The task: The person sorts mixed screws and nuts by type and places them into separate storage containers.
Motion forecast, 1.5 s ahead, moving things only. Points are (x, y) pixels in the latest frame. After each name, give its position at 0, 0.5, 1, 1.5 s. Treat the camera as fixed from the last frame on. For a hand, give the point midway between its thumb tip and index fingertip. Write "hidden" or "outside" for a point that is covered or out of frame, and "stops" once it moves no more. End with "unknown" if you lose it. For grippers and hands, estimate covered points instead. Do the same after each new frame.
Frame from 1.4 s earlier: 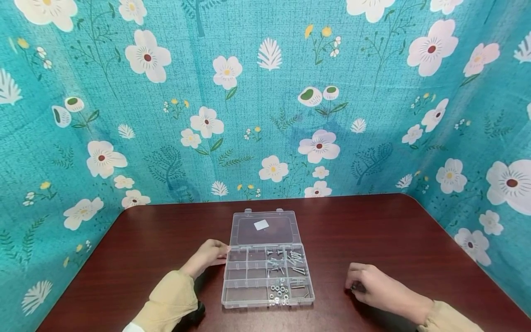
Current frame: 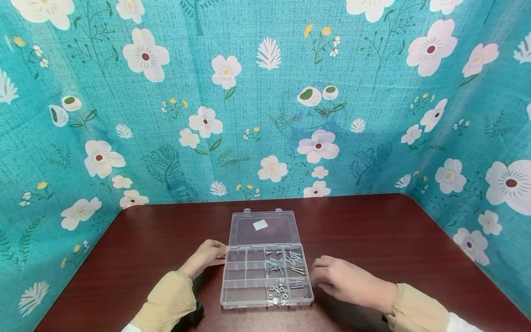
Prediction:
right hand: (320, 285) (364, 285) (370, 297) (365, 304)

